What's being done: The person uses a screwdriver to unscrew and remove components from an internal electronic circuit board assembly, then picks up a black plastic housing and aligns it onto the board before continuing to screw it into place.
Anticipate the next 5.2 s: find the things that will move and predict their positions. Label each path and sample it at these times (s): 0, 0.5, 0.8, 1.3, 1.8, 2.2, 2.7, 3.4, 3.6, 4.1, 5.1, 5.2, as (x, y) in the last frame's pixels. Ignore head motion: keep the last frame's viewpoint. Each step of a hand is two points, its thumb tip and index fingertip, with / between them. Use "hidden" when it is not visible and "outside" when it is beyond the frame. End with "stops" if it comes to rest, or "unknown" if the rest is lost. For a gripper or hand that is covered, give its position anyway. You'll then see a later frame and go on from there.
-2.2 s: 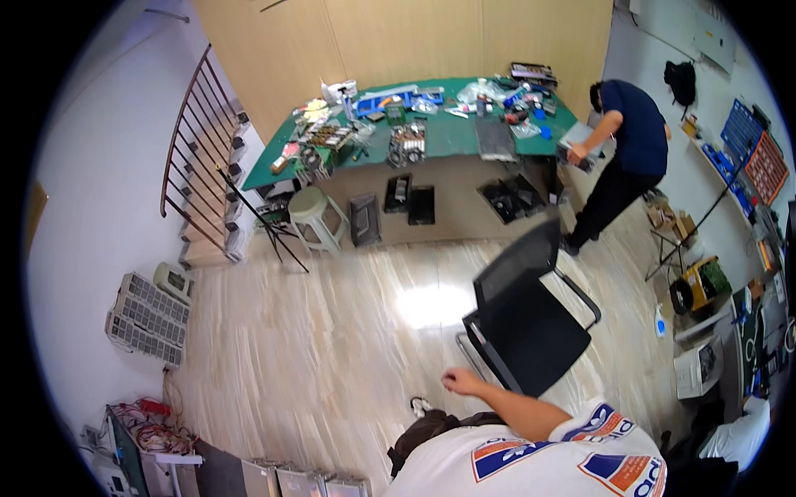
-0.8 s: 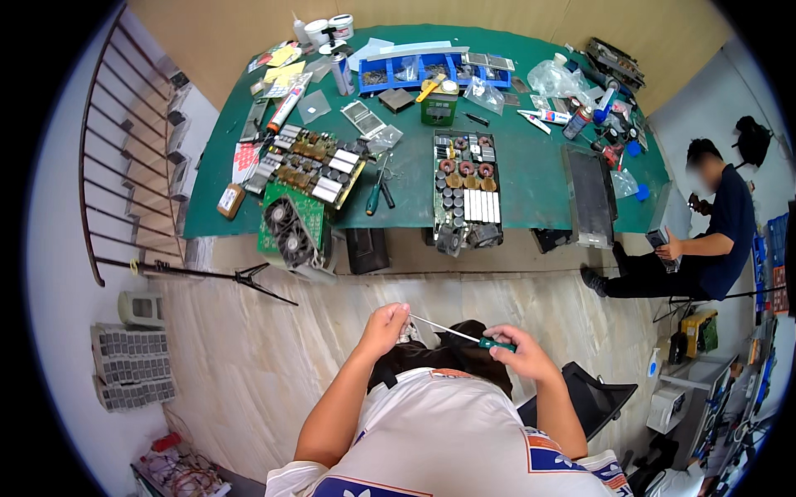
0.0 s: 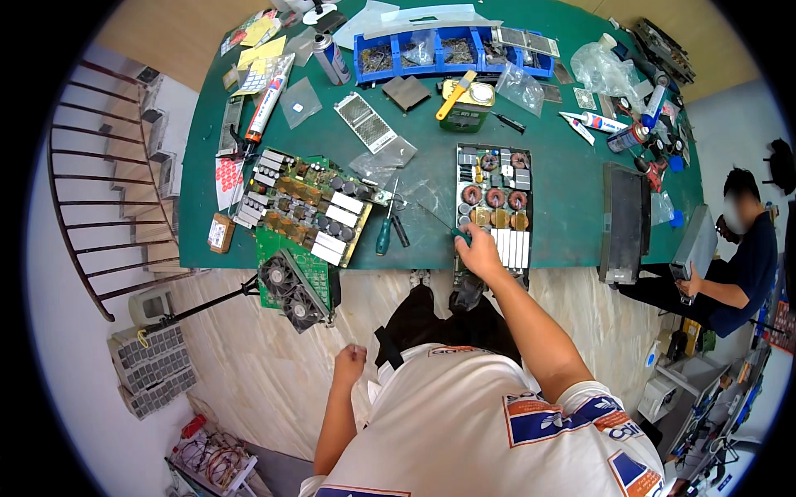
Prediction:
long green-handled screwdriver with yellow end cap: (458, 232) (468, 239) (460, 242) (460, 240) (487, 267) (506, 290) (493, 291) (495, 287) (497, 291) (514, 304) (577, 184) (586, 202)
left hand: (363, 349)/(362, 355) (397, 280)/(399, 286) (415, 270)/(415, 272) (413, 248)/(413, 249) (425, 202)/(422, 197) (425, 194)/(426, 191) (450, 212)/(453, 212) (434, 201)/(439, 205) (444, 208)/(446, 214) (486, 226)/(487, 230) (508, 179)/(512, 184) (516, 198)/(519, 202)
right hand: (458, 237)/(462, 229) (467, 245)/(471, 237) (459, 246)/(464, 240) (459, 245)/(464, 235) (485, 273)/(491, 263) (505, 298)/(508, 287) (491, 301)/(493, 288) (494, 296)/(496, 281) (499, 301)/(502, 280) (510, 314)/(516, 297) (562, 181)/(562, 174) (572, 199)/(571, 194)

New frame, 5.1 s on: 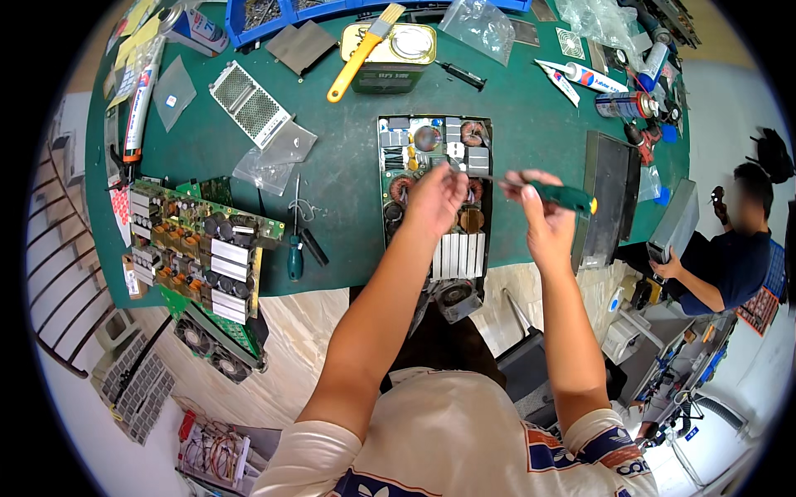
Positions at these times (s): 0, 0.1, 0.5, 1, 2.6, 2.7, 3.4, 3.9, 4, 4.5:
long green-handled screwdriver with yellow end cap: (547, 193) (557, 217) (564, 265) (542, 255) (445, 147) (445, 146) (477, 159) (482, 159) stops
left hand: (443, 162)/(449, 168) (454, 188)/(459, 193) (453, 268)/(455, 270) (435, 260)/(434, 252) (409, 175)/(410, 169) (409, 174)/(409, 169) (407, 174)/(414, 163) (408, 172)/(410, 162) (409, 172)/(411, 162) (413, 177)/(415, 165)
right hand: (525, 189)/(525, 173) (537, 213)/(535, 200) (550, 263)/(538, 256) (525, 253)/(518, 243) (444, 171)/(451, 163) (443, 170)/(450, 162) (453, 172)/(461, 169) (455, 170)/(460, 164) (457, 170)/(462, 163) (459, 170)/(465, 169)

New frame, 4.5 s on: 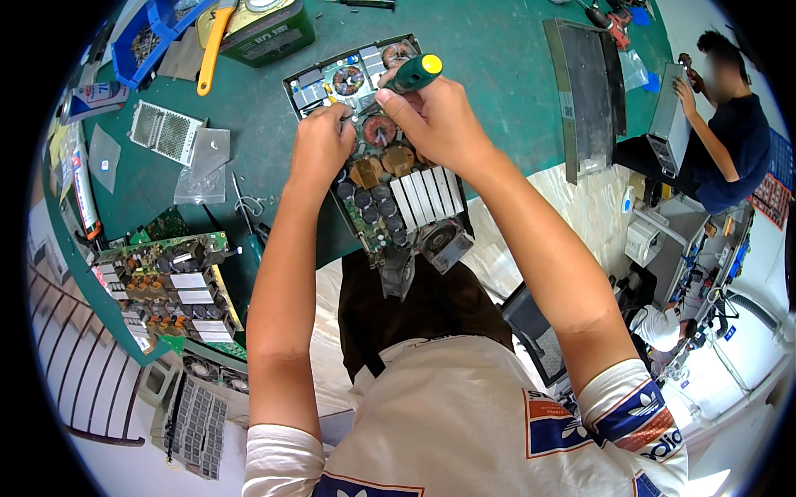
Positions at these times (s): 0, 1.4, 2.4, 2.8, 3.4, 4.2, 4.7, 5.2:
long green-handled screwdriver with yellow end cap: (409, 77) (427, 82) (438, 80) (441, 75) (442, 70) (441, 78) stops
left hand: (349, 126)/(347, 113) (351, 136)/(351, 124) (351, 132)/(348, 128) (349, 129)/(349, 121) (346, 129)/(345, 126) (339, 132)/(341, 118) (340, 139)/(334, 123) (341, 140)/(335, 125)
right hand: (379, 99)/(390, 95) (398, 92)/(402, 89) (405, 92)/(406, 89) (408, 85)/(408, 84) (408, 82)/(409, 84) (407, 90)/(408, 88) stops

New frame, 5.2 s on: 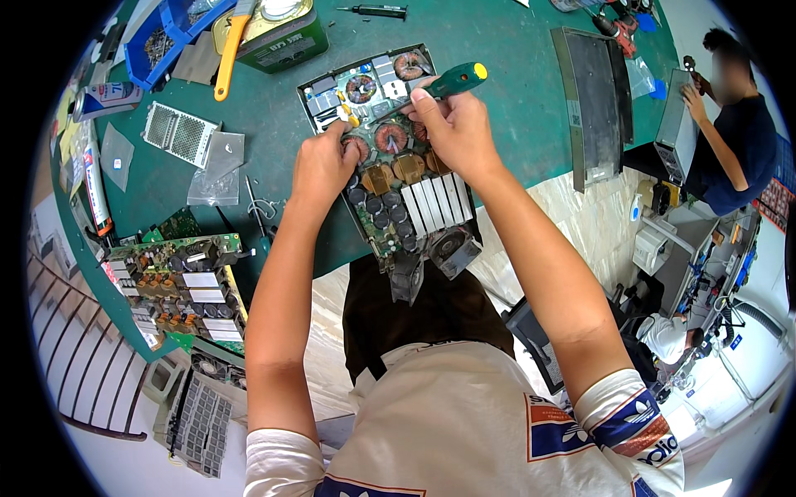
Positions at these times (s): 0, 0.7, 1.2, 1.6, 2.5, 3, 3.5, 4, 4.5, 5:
long green-handled screwdriver with yellow end cap: (445, 84) (365, 101) (372, 106) hidden hidden hidden (371, 94) (389, 79) (371, 92) (367, 88)
left hand: (353, 145)/(347, 130) (384, 105)/(346, 91) (360, 117)/(367, 93) (378, 125)/(391, 93) (373, 117)/(371, 98) (393, 137)/(399, 119) (364, 116)/(351, 107) (394, 245)/(386, 232) (381, 246)/(374, 237) (376, 251)/(370, 243)
right hand: (414, 96)/(417, 97) (360, 132)/(361, 109) (361, 139)/(357, 106) (358, 139)/(364, 110) (360, 130)/(355, 93) (378, 126)/(362, 74) (393, 103)/(386, 79) (374, 93)/(389, 60) (386, 107)/(373, 77) (379, 112)/(386, 83)

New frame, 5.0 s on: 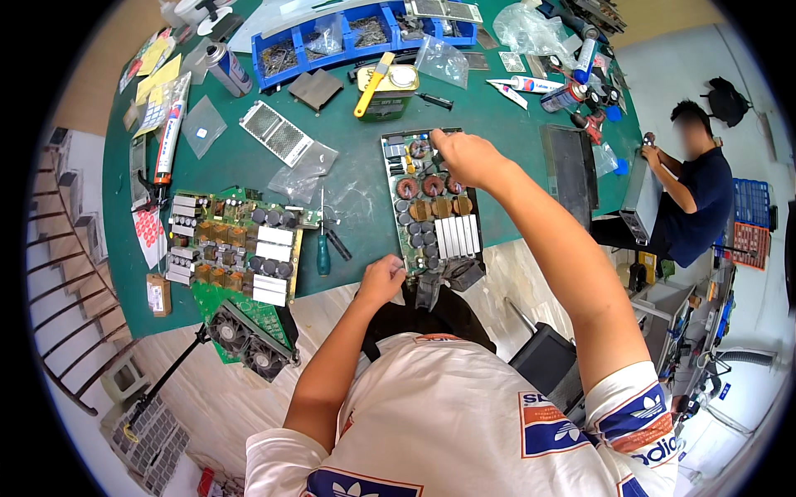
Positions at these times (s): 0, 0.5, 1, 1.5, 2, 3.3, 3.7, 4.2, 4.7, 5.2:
left hand: (403, 271)/(399, 266) (404, 275)/(398, 269) (407, 280)/(402, 272) (405, 281)/(399, 272) (387, 284)/(380, 278) (408, 287)/(406, 283) (404, 282)/(404, 276) (411, 240)/(393, 231) (417, 238)/(390, 229) (418, 238)/(392, 230)
right hand: (438, 159)/(445, 144) (441, 165)/(450, 146) (435, 169)/(443, 152) (432, 169)/(438, 143) (434, 163)/(442, 146) (443, 182)/(443, 173) (449, 176)/(451, 164) (445, 184)/(446, 177) stops

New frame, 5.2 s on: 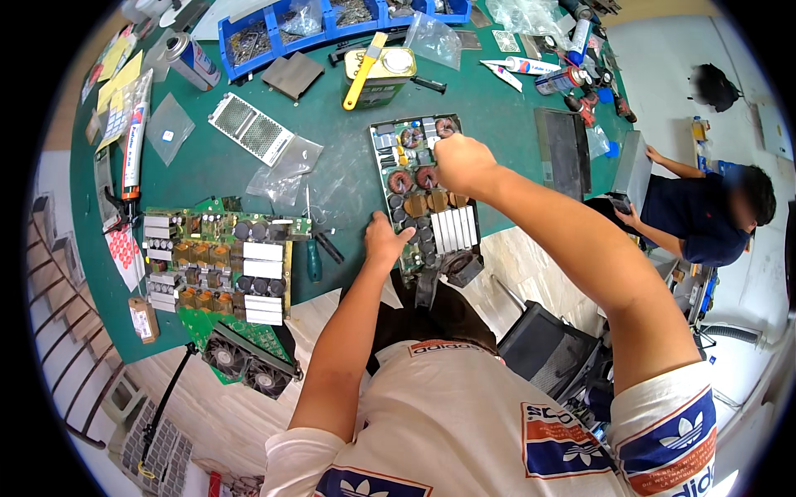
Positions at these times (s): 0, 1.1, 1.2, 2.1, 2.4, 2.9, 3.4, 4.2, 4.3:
long green-handled screwdriver with yellow end cap: hidden (493, 292) (492, 297) (458, 327) (466, 329) (472, 324) (493, 303) (531, 258) (533, 255)
left hand: (412, 230)/(384, 223) (323, 212)/(324, 205) (322, 212)/(322, 206) (382, 271)/(387, 265) (381, 269)/(387, 267) (389, 264)/(392, 269) (430, 226)/(433, 233) (442, 230)/(449, 234) (441, 235)/(448, 239)
right hand: (446, 176)/(446, 165) (496, 295)/(489, 290) (493, 301)/(485, 297) unknown

